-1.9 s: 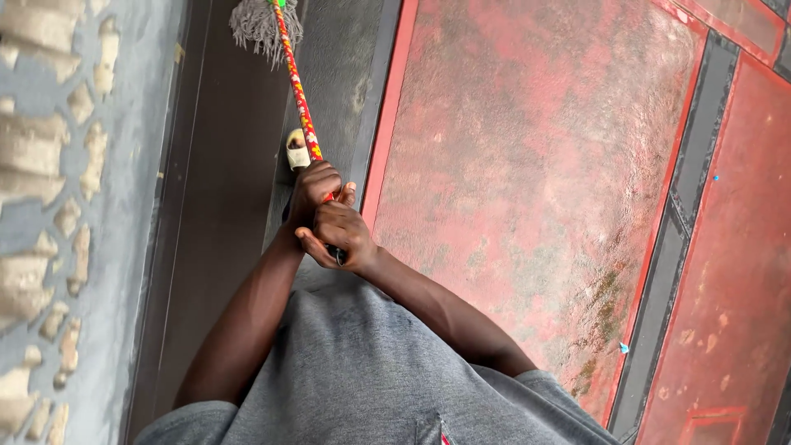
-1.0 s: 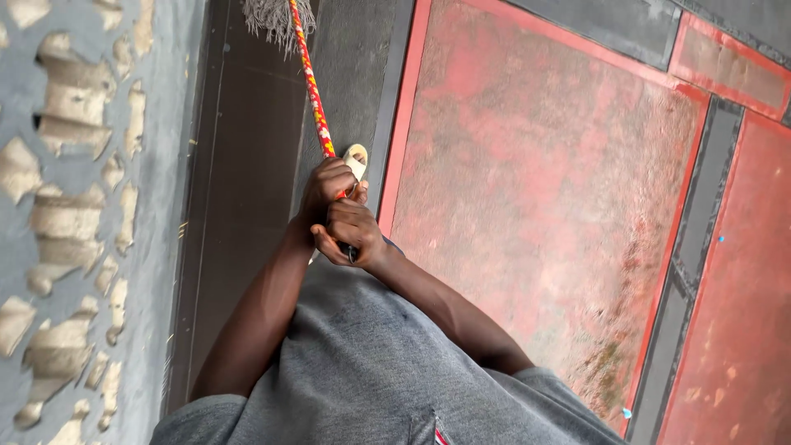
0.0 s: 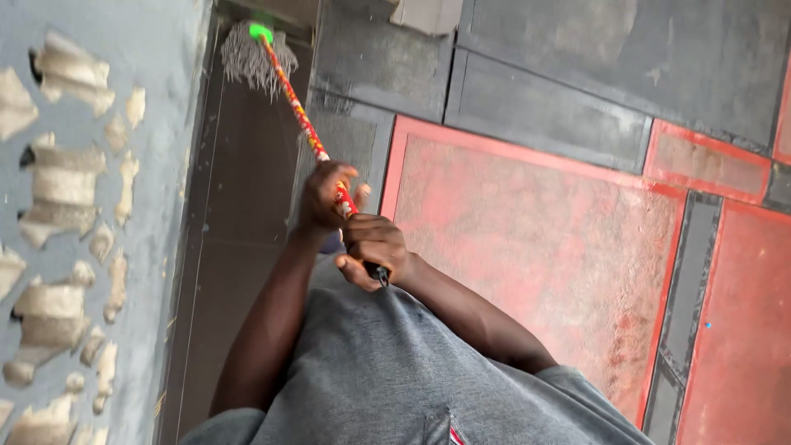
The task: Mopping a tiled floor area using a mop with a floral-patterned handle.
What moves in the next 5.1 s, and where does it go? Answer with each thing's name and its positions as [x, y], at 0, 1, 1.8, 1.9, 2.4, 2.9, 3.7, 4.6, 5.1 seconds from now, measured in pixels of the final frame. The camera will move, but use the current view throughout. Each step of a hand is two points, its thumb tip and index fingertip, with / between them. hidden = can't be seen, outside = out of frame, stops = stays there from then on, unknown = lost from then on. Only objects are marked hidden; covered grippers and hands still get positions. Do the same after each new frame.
string mop with red floral handle: [300, 116] [253, 143] [236, 174] [240, 107] [251, 71] [243, 375] outside outside outside
left hand: [360, 185]/[344, 185] [289, 102]/[276, 112] [256, 71]/[232, 65] [256, 5]/[229, 3] outside/[248, 6] [260, 232]/[244, 251] outside outside outside
right hand: [331, 255]/[355, 260] [388, 32]/[401, 44] outside outside outside [305, 251]/[294, 230] outside outside outside

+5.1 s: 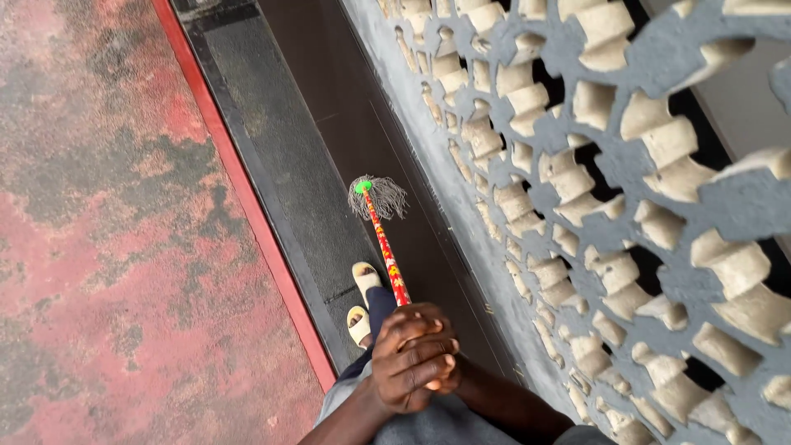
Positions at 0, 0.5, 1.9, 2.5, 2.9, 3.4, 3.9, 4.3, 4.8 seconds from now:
string mop with red floral handle: [384, 247] [335, 138] outside outside outside outside outside outside outside
left hand: [436, 381]/[439, 391] [388, 235]/[387, 236] outside outside outside outside outside outside outside
right hand: [368, 312]/[380, 301] [331, 227]/[343, 218] outside outside outside outside outside outside outside

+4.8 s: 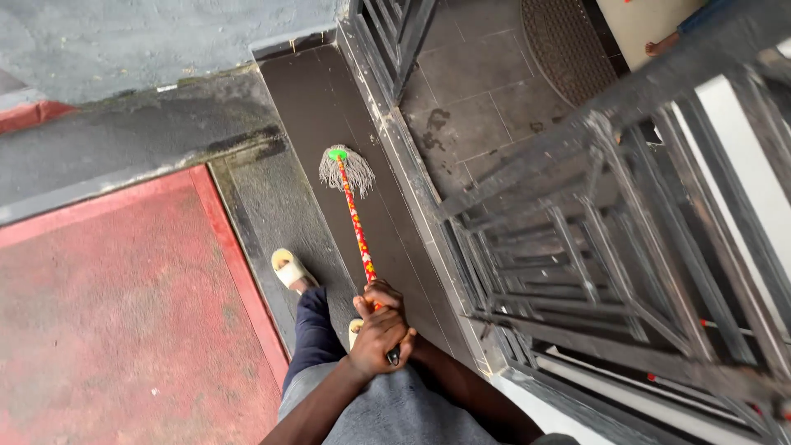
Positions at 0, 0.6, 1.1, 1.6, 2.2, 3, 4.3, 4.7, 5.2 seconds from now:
string mop with red floral handle: [358, 231] [281, 67] outside outside outside outside outside outside [257, 64]
left hand: [414, 334]/[404, 336] [325, 149]/[312, 151] [278, 2]/[266, 11] outside outside [265, 8]/outside outside [244, 60]/[243, 52] [213, 127]/[217, 115]
right hand: [375, 278]/[384, 277] [292, 136]/[300, 126] [252, 27]/[263, 15] outside outside outside outside outside outside

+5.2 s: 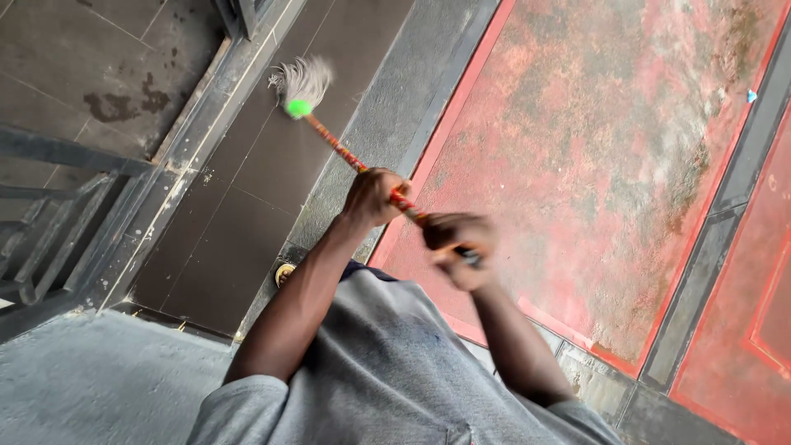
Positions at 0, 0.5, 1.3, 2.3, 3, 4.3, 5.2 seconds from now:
string mop with red floral handle: [355, 163] [333, 153] outside outside outside outside outside
left hand: [407, 186]/[392, 197] [387, 161]/[365, 175] outside outside outside outside outside
right hand: [428, 253]/[438, 257] [453, 154]/[465, 167] outside outside outside outside outside

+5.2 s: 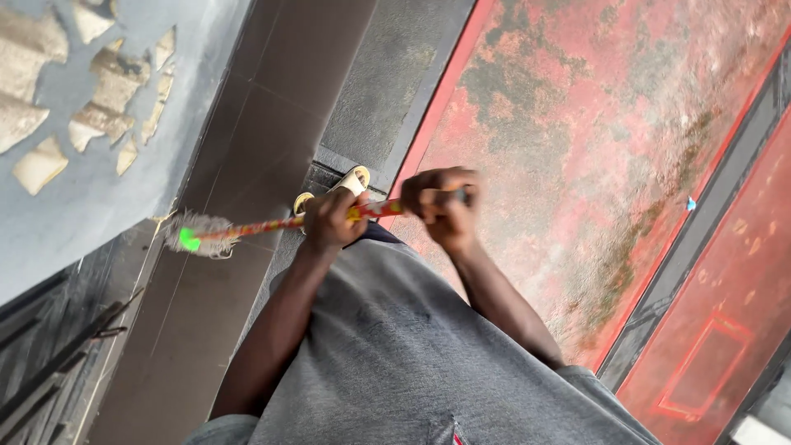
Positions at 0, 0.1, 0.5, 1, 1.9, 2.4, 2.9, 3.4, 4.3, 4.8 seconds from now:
string mop with red floral handle: [287, 224] [307, 194] [409, 43] [466, 77] outside outside outside outside outside outside
left hand: [365, 201]/[355, 201] [398, 192]/[385, 191] [453, 91]/[428, 98] [471, 119]/[439, 139] outside outside outside outside outside outside
right hand: [429, 197]/[439, 215] [486, 207]/[492, 227] [445, 162]/[459, 181] [499, 225]/[490, 223] outside outside outside outside outside outside

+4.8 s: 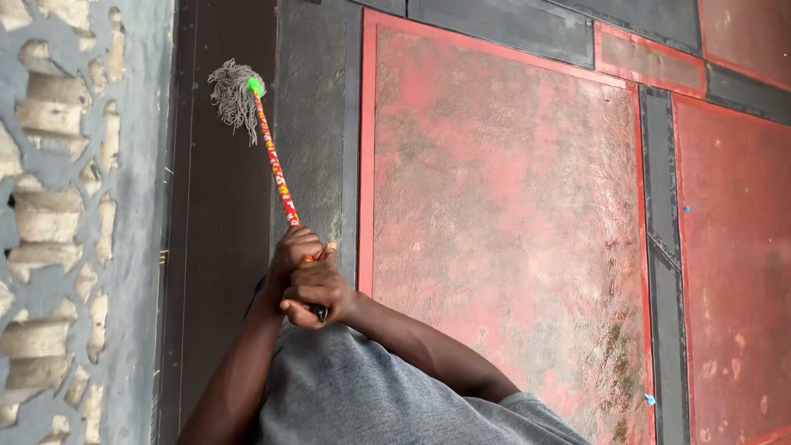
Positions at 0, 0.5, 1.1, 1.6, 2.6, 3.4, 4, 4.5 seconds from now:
string mop with red floral handle: [278, 174] [277, 3] outside outside outside outside outside outside
left hand: [334, 249]/[312, 259] [323, 98]/[296, 106] outside outside outside outside outside outside
right hand: [288, 300]/[295, 299] [280, 116]/[285, 116] outside outside outside outside outside outside

